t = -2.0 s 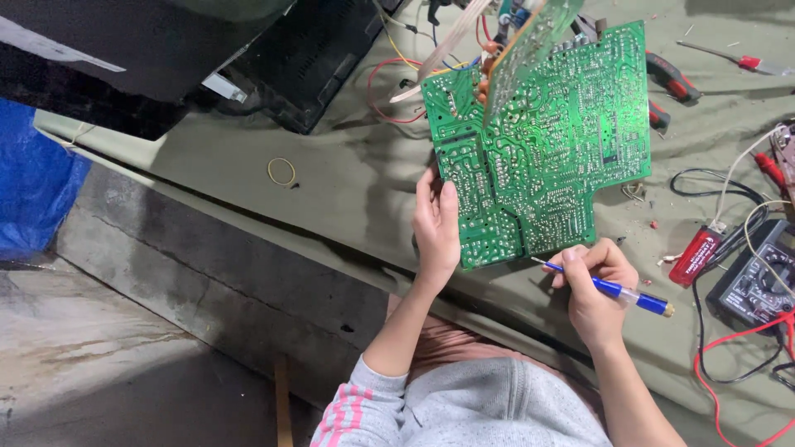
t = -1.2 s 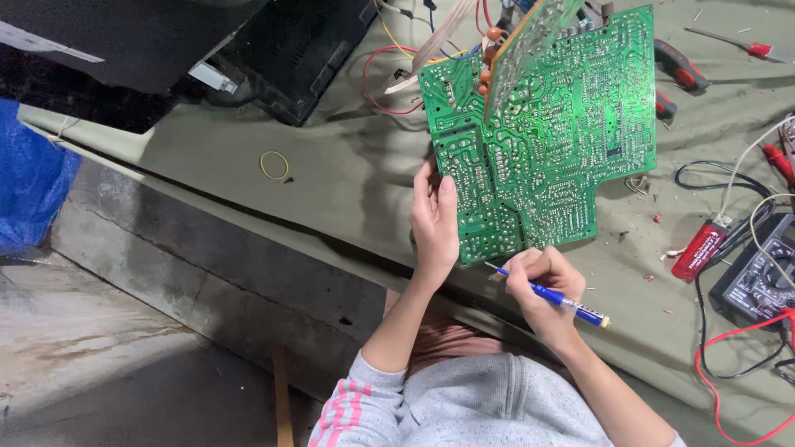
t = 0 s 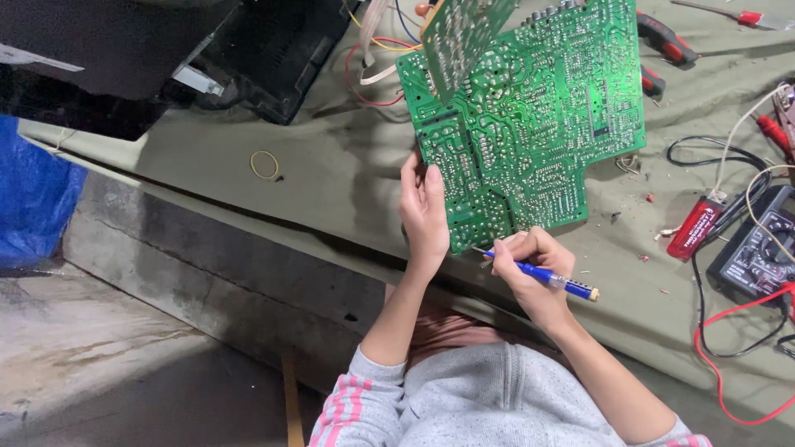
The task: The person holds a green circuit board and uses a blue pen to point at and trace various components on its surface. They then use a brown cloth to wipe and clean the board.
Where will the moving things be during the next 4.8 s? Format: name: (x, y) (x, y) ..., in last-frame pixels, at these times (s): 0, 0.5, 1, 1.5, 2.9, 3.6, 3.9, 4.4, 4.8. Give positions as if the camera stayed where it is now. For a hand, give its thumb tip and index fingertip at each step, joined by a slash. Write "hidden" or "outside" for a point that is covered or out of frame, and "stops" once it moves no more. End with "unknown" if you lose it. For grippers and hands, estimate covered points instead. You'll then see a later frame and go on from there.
blue pen-like screwdriver: (540, 274) (535, 275) (532, 275) (533, 274) (533, 278) (520, 297) (499, 309) stops
right hand: (492, 242)/(504, 260) (488, 246)/(503, 262) (485, 247)/(501, 263) (488, 245)/(503, 261) (488, 248)/(499, 273) (479, 265)/(494, 274) (473, 269)/(482, 282) stops

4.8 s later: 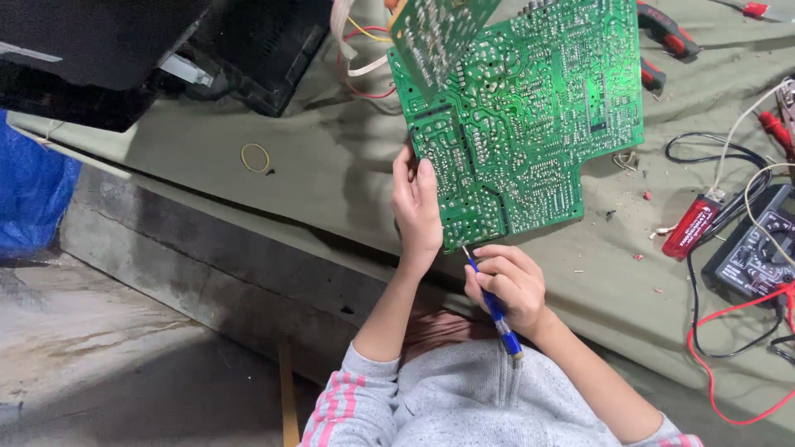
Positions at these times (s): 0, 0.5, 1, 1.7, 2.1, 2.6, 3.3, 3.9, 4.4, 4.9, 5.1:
large green circuit board: (522, 123) (521, 121) (527, 124) (523, 113) (498, 122) (514, 145) (517, 145) (519, 131) stops
blue pen-like screwdriver: (494, 308) (562, 302) (584, 230) stops
brown patterned cloth: hidden hidden hidden hidden hidden outside outside (548, 421) (535, 403) (530, 397) (525, 394)
left hand: (425, 162)/(415, 142) (425, 163)/(416, 142) (424, 162)/(417, 144) (424, 156)/(420, 132) (414, 160)/(411, 138) (428, 172)/(422, 150) (424, 171)/(420, 149) (430, 173)/(421, 147) stops
right hand: (465, 266)/(476, 279) (517, 259)/(532, 272) (637, 209)/(640, 191) outside (762, 60)/(763, 35) outside (781, 260)/(753, 242) (483, 282)/(471, 265) (487, 282)/(479, 263) (482, 286)/(478, 263) (464, 314)/(472, 311)

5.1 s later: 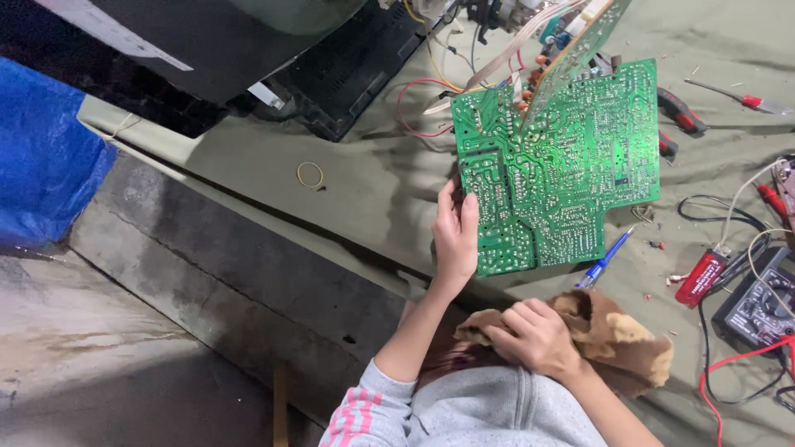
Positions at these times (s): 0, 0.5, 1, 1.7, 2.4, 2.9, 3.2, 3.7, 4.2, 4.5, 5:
brown patterned cloth: (596, 338) (577, 325) (585, 321) (571, 306) (559, 324) (577, 319) (565, 299) (546, 289) (558, 298) (561, 299) (559, 292)
right hand: (490, 328)/(496, 328) (502, 324)/(496, 311) (502, 310)/(497, 302) (504, 291)/(496, 279) (495, 282)/(502, 277) (495, 276)/(495, 267) (568, 279)/(562, 272) (523, 295)/(507, 284) (520, 294)/(498, 285) (523, 301)/(504, 295) (522, 287)/(508, 281)

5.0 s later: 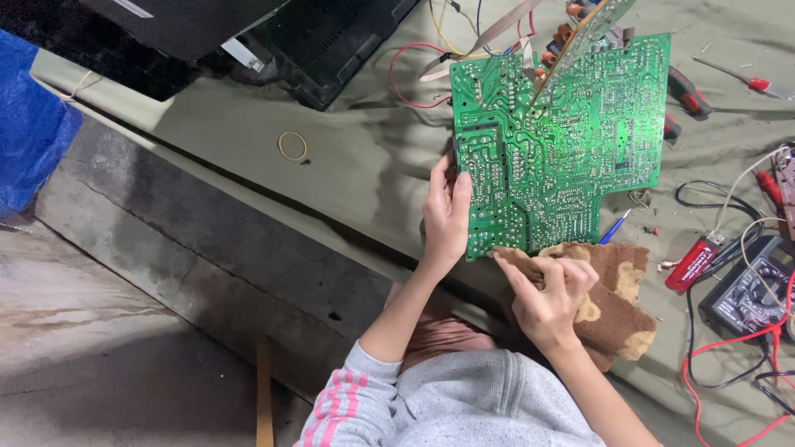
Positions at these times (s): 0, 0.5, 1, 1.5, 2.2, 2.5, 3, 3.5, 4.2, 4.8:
left hand: (464, 178)/(451, 155) (464, 177)/(454, 152) (464, 177)/(453, 152) (464, 180)/(452, 157) (463, 177)/(452, 151) (464, 178)/(452, 153) (465, 177)/(452, 153) (465, 177)/(452, 153) (463, 214)/(456, 189) (464, 248)/(459, 218)
right hand: (518, 273)/(502, 266) (519, 271)/(499, 266) (515, 271)/(527, 275) (501, 265)/(496, 257) (510, 268)/(493, 258) (512, 268)/(496, 260) (506, 268)/(492, 264) (505, 268)/(494, 268) (515, 268)/(504, 264) (515, 265)/(503, 256)

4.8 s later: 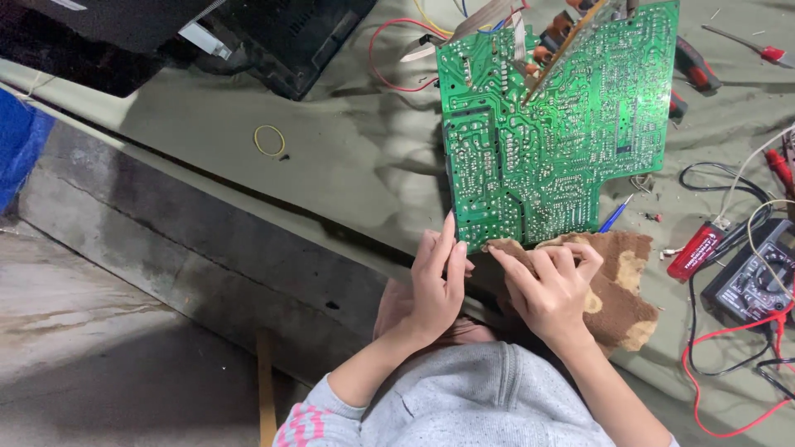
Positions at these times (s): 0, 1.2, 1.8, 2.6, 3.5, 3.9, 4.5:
left hand: (457, 247)/(451, 215) (446, 183)/(440, 153) stops
right hand: (511, 264)/(499, 255) (512, 269)/(497, 260) (520, 275)/(511, 260) (523, 260)/(516, 242) stops

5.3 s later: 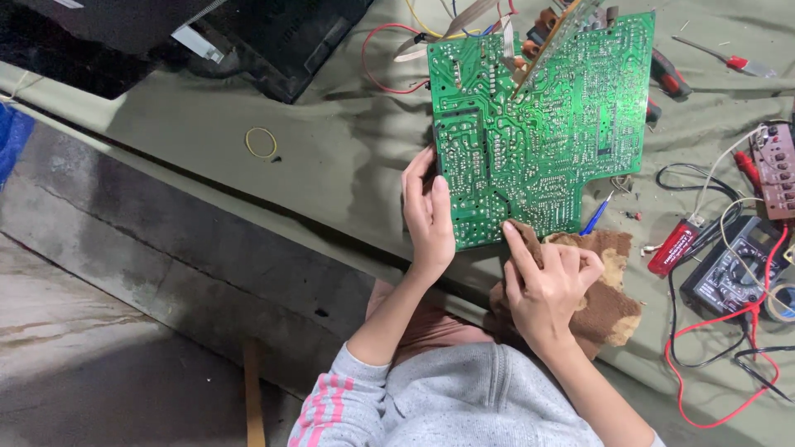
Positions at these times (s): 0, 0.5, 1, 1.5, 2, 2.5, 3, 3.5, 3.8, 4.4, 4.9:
right hand: (515, 252)/(505, 229) (517, 265)/(506, 243) (516, 242)/(506, 214) (519, 248)/(507, 217) (519, 241)/(503, 216) (513, 263)/(500, 238) (533, 267)/(527, 242) (512, 246)/(509, 227) (509, 250)/(502, 232) (519, 252)/(509, 237) (504, 255)/(496, 240)

